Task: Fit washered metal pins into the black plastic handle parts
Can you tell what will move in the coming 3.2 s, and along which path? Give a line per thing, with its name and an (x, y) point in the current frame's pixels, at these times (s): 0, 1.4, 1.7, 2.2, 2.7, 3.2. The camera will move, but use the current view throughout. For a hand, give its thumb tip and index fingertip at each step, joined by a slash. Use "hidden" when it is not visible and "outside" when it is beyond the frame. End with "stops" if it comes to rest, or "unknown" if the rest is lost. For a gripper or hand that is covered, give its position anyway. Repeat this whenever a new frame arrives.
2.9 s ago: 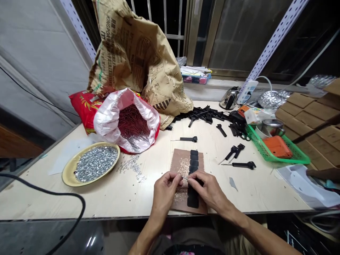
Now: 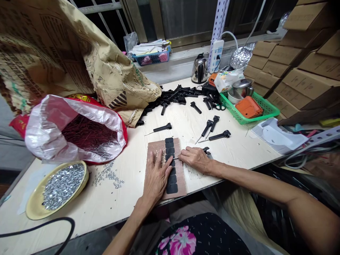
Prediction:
thin metal pin: (176, 159) (172, 162) (173, 168) (173, 181) hidden hidden
left hand: (169, 168)/(172, 157) (160, 170)/(155, 156) (159, 171)/(154, 156) (160, 172)/(155, 157) (154, 178)/(149, 163) (112, 198)/(115, 194)
right hand: (182, 158)/(183, 160) (178, 161)/(180, 166) (180, 163)/(182, 167) (181, 176)/(184, 178) (162, 134)/(162, 133) (151, 129)/(151, 129)

